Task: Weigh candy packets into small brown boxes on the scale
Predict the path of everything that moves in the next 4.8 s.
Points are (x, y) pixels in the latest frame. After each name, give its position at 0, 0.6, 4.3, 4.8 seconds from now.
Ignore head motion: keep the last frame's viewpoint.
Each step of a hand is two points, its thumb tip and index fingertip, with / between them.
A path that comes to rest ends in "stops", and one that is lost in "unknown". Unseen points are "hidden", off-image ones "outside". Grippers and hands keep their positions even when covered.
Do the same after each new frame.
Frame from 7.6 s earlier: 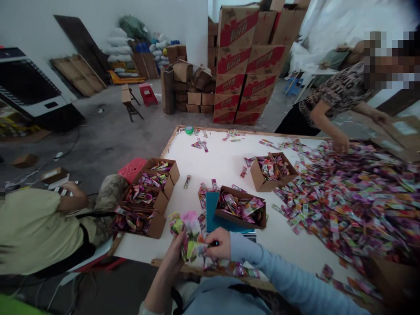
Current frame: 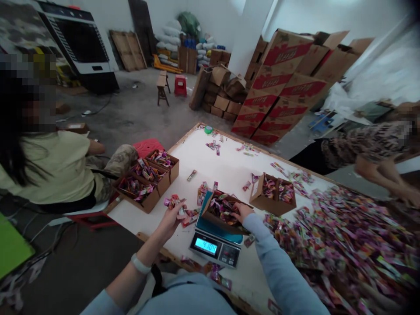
small brown box of candy: (225, 214) (224, 212) (217, 217) (217, 217)
right hand: (233, 215)/(233, 209) (230, 206)/(230, 205) (243, 212)/(246, 211) (260, 229)/(258, 230)

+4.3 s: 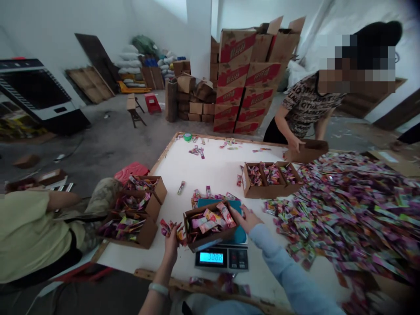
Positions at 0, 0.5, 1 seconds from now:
right hand: (234, 210)/(239, 208) (258, 221)/(257, 222) (251, 217)/(249, 216)

